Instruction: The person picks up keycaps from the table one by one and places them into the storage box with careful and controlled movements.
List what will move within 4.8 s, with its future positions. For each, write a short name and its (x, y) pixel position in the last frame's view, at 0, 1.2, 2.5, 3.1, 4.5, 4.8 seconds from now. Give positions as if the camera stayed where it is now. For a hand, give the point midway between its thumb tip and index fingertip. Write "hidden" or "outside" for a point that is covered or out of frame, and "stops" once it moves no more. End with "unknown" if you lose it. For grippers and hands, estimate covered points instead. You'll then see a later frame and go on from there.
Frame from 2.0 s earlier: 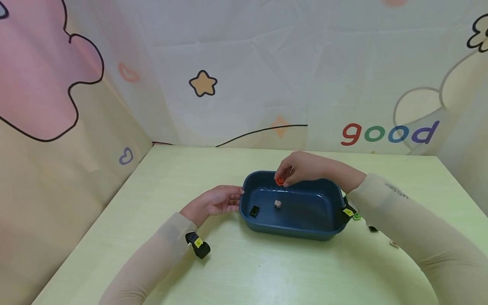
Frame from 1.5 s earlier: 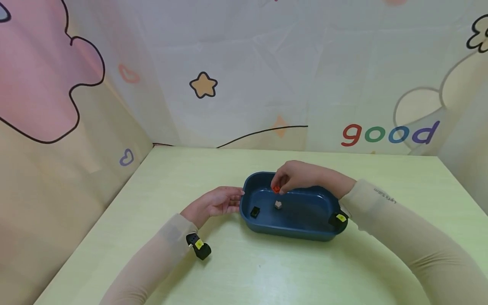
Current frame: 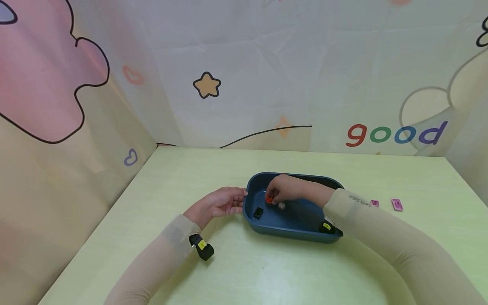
right hand: (270, 198) (270, 197) (324, 175) (361, 180) (390, 231) (390, 234)

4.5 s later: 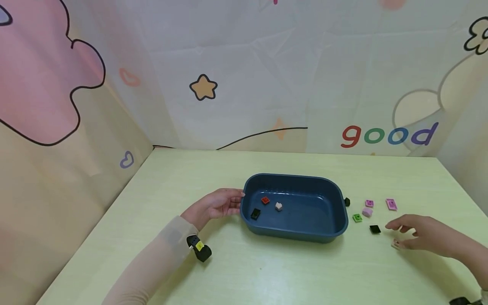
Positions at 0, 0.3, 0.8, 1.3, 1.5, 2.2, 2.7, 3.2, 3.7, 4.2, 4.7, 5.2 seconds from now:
beige keycap: (396, 243) (396, 243) (395, 242) (396, 236) (397, 228) (378, 202) (346, 185) (313, 182) (301, 184) (288, 190) (276, 201) (271, 202)
right hand: (385, 230) (384, 233) (384, 236) (386, 230) (386, 224) (367, 199) (337, 183) (309, 181) (298, 184) (285, 190) (274, 198) (269, 200)

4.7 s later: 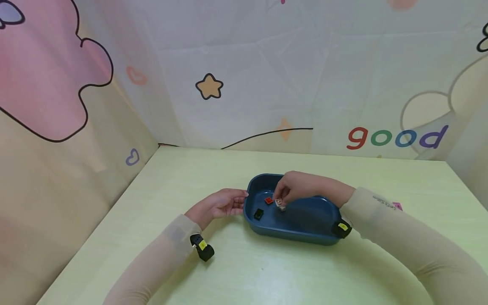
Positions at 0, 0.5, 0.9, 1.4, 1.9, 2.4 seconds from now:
beige keycap: (279, 202) (275, 203) (273, 206) (273, 213) (271, 215) hidden
right hand: (277, 199) (272, 200) (271, 202) (271, 209) (270, 211) unknown

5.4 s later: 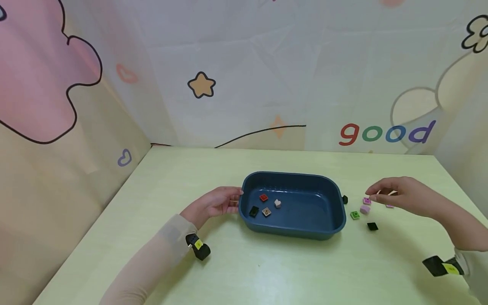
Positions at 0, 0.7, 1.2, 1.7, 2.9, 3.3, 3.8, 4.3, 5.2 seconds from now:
black keycap: (372, 226) (372, 226) (372, 226) (372, 226) (378, 217) (381, 213) (380, 206) (375, 197) (355, 185)
right hand: (363, 194) (365, 213) (366, 219) (366, 220) (373, 214) (375, 210) (374, 204) (369, 195) (349, 186)

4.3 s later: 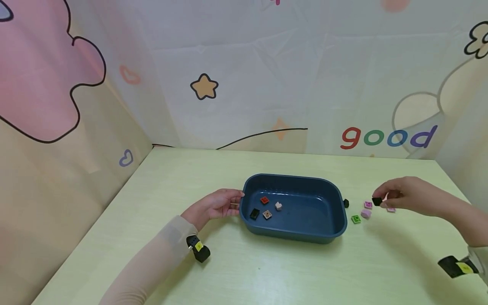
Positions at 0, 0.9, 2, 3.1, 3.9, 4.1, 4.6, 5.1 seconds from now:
black keycap: (377, 201) (356, 189) (329, 182) (310, 181) (292, 181) (289, 182) (280, 186) (275, 189)
right hand: (371, 199) (351, 189) (326, 182) (306, 180) (291, 181) (288, 181) (279, 183) (275, 187)

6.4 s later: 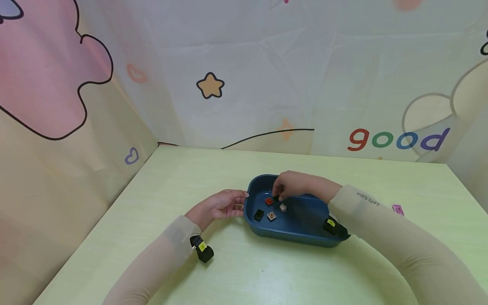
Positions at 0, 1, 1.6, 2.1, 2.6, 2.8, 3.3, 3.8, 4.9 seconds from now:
right hand: (276, 195) (277, 198) (277, 199) (277, 198) (280, 197) (281, 195) (286, 190) (296, 182) (336, 178)

